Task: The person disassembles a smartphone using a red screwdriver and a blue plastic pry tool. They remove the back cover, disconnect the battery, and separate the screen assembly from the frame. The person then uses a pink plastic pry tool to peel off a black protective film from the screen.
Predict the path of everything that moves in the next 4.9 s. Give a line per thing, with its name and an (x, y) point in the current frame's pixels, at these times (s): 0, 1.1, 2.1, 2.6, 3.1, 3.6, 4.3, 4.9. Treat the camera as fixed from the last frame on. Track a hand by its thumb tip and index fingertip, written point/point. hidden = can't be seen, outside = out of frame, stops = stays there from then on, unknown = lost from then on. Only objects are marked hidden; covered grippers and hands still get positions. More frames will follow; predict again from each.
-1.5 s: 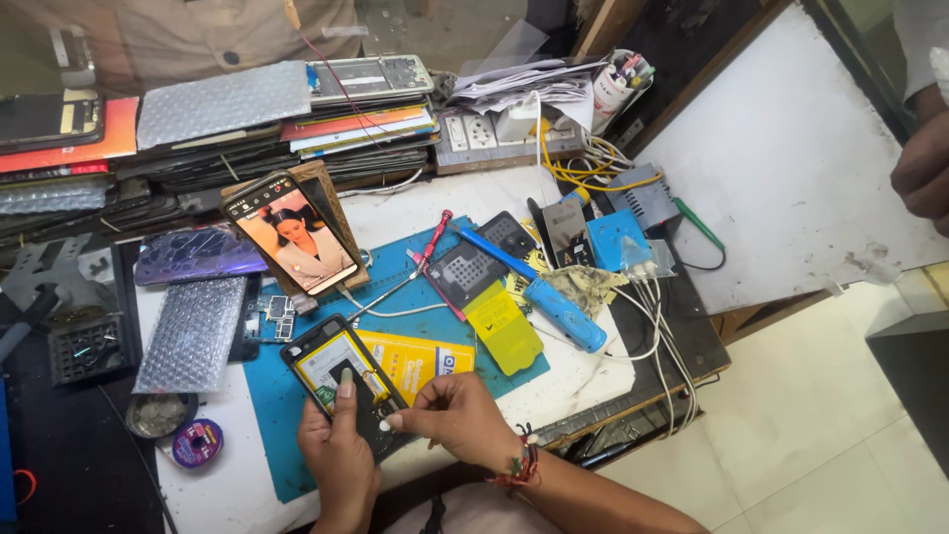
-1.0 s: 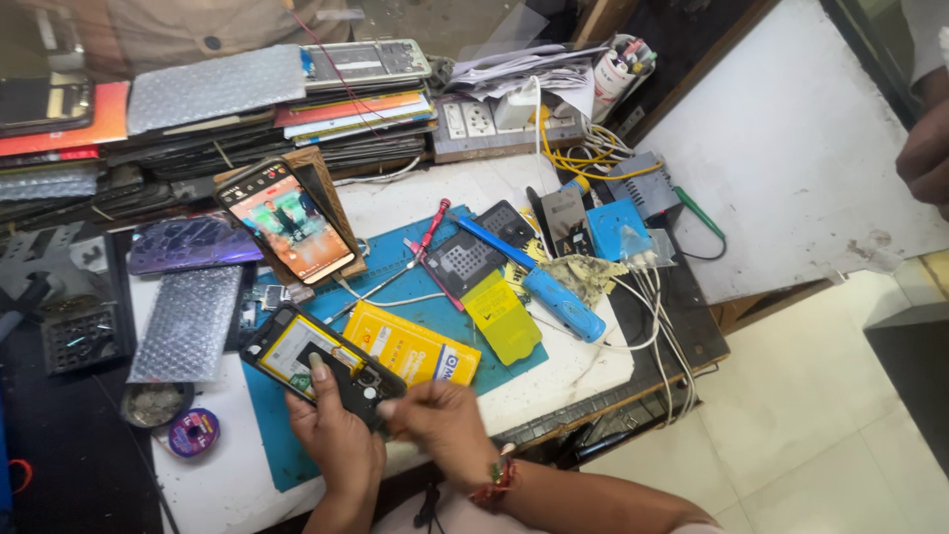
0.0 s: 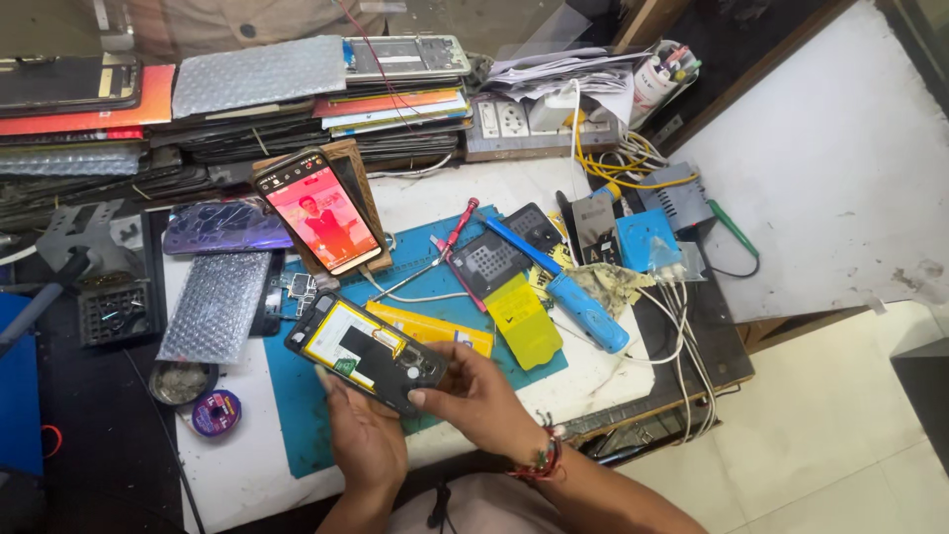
black smartphone with exposed battery: (366, 353) (396, 416) (453, 455) (445, 462) (448, 463) (445, 470) (450, 466) (427, 452)
blue plastic pry tool with blade: (519, 243) (519, 243) (519, 243) (519, 243) (519, 243) (519, 243) (516, 232) (513, 223)
left hand: (323, 385)/(346, 345) (339, 383)/(411, 363) (406, 409)/(477, 406) (401, 413)/(470, 414) (407, 409)/(483, 423) (398, 421)/(474, 423) (400, 424)/(483, 423) (417, 412)/(432, 402)
right hand: (422, 397)/(422, 352) (435, 377)/(419, 326) (379, 364)/(420, 360) (371, 371)/(414, 365) (374, 377)/(421, 372) (380, 377)/(427, 376) (444, 410)/(486, 383) (523, 232)/(524, 217)

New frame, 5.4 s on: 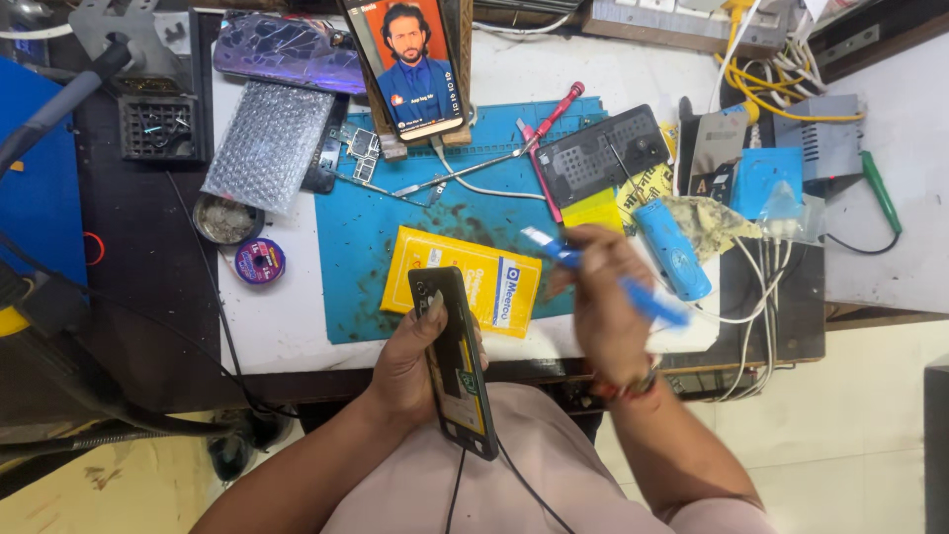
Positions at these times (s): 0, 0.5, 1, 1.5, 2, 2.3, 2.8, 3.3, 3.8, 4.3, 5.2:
black smartphone with exposed battery: (454, 362) (452, 356) (451, 354) (447, 353) (459, 351) (458, 346) (457, 340) (445, 310) (425, 306) (411, 293) (414, 289)
blue plastic pry tool with blade: (608, 279) (571, 344) (575, 345) (573, 346) (564, 282) (526, 312) (507, 251) (495, 209) (513, 195) (603, 116) (603, 116)
small black SIM tray: hidden hidden hidden hidden hidden hidden hidden (467, 243) (473, 228) (479, 211) (479, 211)
left hand: (434, 304)/(458, 311) (438, 307)/(459, 300) (443, 311)/(457, 296) (445, 318)/(458, 304) (450, 301)/(466, 290) (456, 298)/(470, 292) (460, 291)/(472, 280) (440, 267)/(446, 257) (413, 260)/(425, 254) (412, 268)/(411, 246) (430, 281)/(421, 252)
right hand: (589, 255)/(576, 235) (507, 326)/(499, 300) (505, 326)/(499, 303) (498, 324)/(493, 308) (538, 274)/(515, 274) (483, 310)/(491, 285) (483, 297)/(500, 282) (468, 262)/(472, 252) (500, 224)/(498, 212) (501, 258)/(507, 248) (481, 315)/(507, 310)

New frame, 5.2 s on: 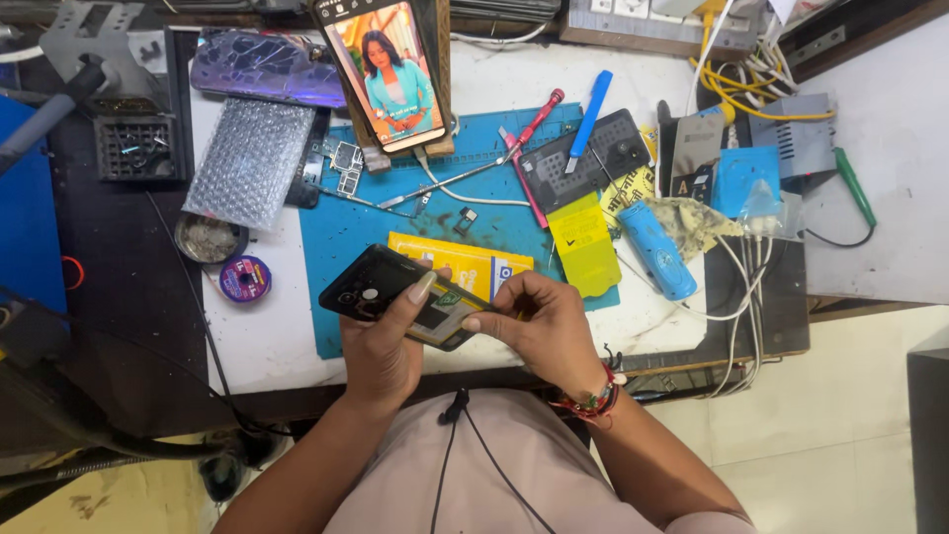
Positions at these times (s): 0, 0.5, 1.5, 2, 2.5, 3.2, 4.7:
black smartphone with exposed battery: (403, 300) (434, 319) (436, 293) (437, 296) (449, 295) (453, 288) (451, 298)
left hand: (419, 291)/(409, 262) (455, 312)/(452, 295) (338, 268)/(441, 237) (373, 283)/(428, 239) (454, 316)/(435, 236) (451, 301)/(423, 243) (462, 315)/(425, 247)
right hand: (472, 323)/(497, 317) (477, 333)/(484, 322) (459, 384)/(468, 308) (477, 373)/(472, 318) (508, 358)/(485, 310) (481, 319)/(477, 281) (509, 325)/(518, 307)

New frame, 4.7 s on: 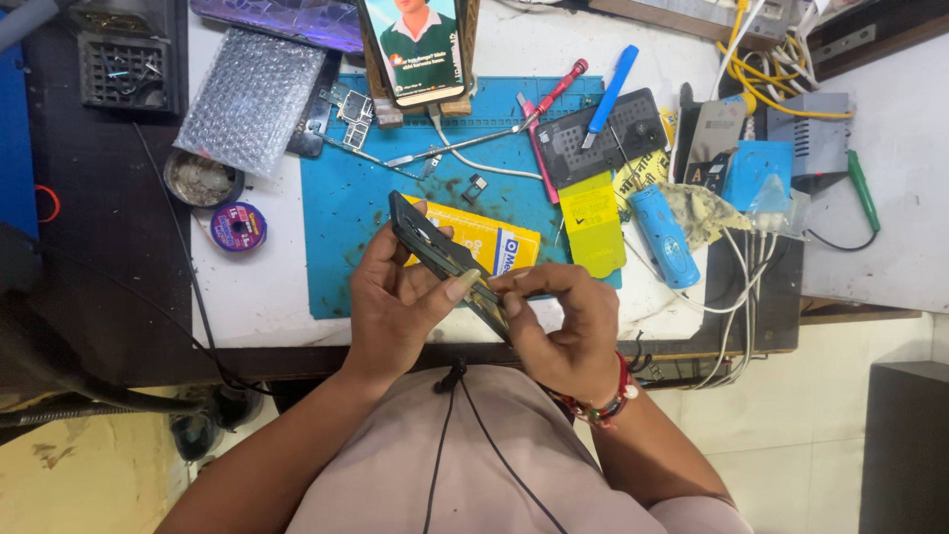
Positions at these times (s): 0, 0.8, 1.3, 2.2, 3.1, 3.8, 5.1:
black smartphone with exposed battery: (452, 267) (452, 269) (449, 272) (457, 248) (484, 268) (491, 255) (442, 290)
left hand: (462, 285)/(428, 212) (466, 300)/(424, 217) (464, 306)/(419, 218) (486, 288)/(427, 198) (506, 304)/(477, 210) (517, 292)/(472, 192) (400, 256)/(465, 243)
right hand: (510, 299)/(522, 280) (481, 308)/(510, 296) (481, 319)/(498, 308) (492, 286)/(486, 252) (531, 281)/(535, 215) (535, 233)/(564, 215) (596, 125)/(610, 119)

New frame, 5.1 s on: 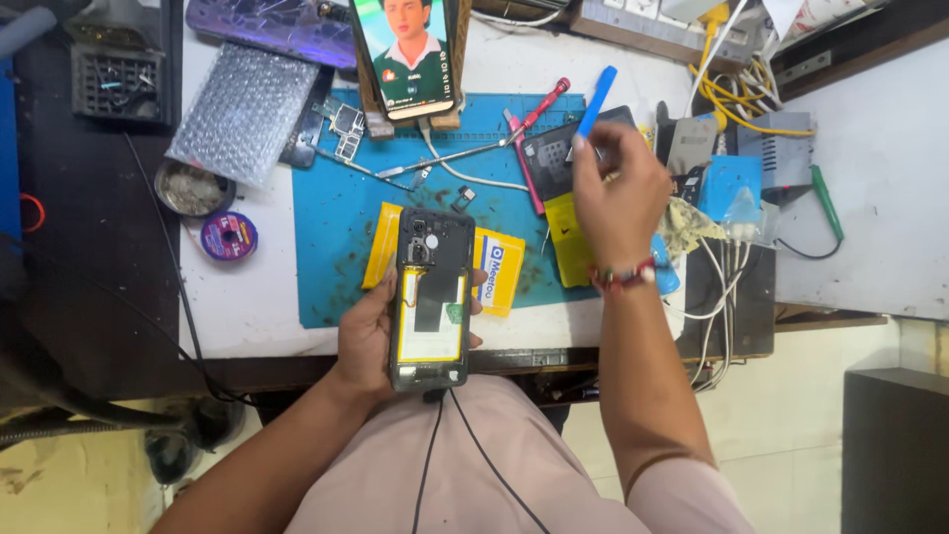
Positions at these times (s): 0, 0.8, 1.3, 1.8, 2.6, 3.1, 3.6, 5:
black smartphone with exposed battery: (432, 300) (408, 291) (426, 295) (435, 296) (438, 300) (435, 298) (432, 297) (416, 258)
red screwdriver: (538, 111) (573, 105) (534, 200) (497, 209) (468, 202) (475, 194) (476, 192) (519, 110)
left hand: (390, 266)/(453, 254) (367, 258)/(423, 249) (384, 262)/(442, 255) (395, 263)/(452, 256) (397, 269)/(452, 263) (397, 268)/(450, 263) (394, 263)/(449, 261) (388, 250)/(438, 231)
right hand: (578, 140)/(591, 134) (565, 95)/(547, 104) (515, 214)/(569, 171) (485, 227)/(531, 188) (477, 209)/(489, 173) (476, 205)/(486, 180) (473, 203)/(483, 169) (437, 316)/(467, 228)

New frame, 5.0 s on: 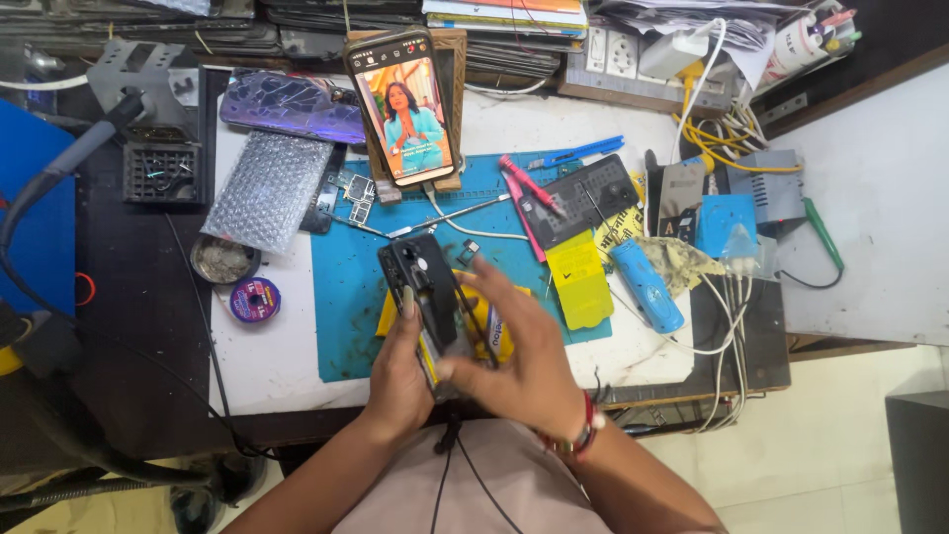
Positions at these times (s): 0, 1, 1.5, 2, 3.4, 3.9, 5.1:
black smartphone with exposed battery: (427, 309) (420, 303) (421, 301) (432, 338) (437, 326) stops
left hand: (401, 302)/(448, 281) (371, 317)/(369, 250) (351, 290)/(369, 242) (360, 287)/(421, 258) (393, 300)/(428, 269) (395, 307)/(415, 269) (405, 320)/(416, 271)
right hand: (449, 365)/(474, 279) (439, 377)/(457, 302) (436, 370)/(460, 301) (483, 298)/(476, 275) (453, 358)/(459, 324) (458, 358)/(440, 322) (459, 352)/(446, 327)

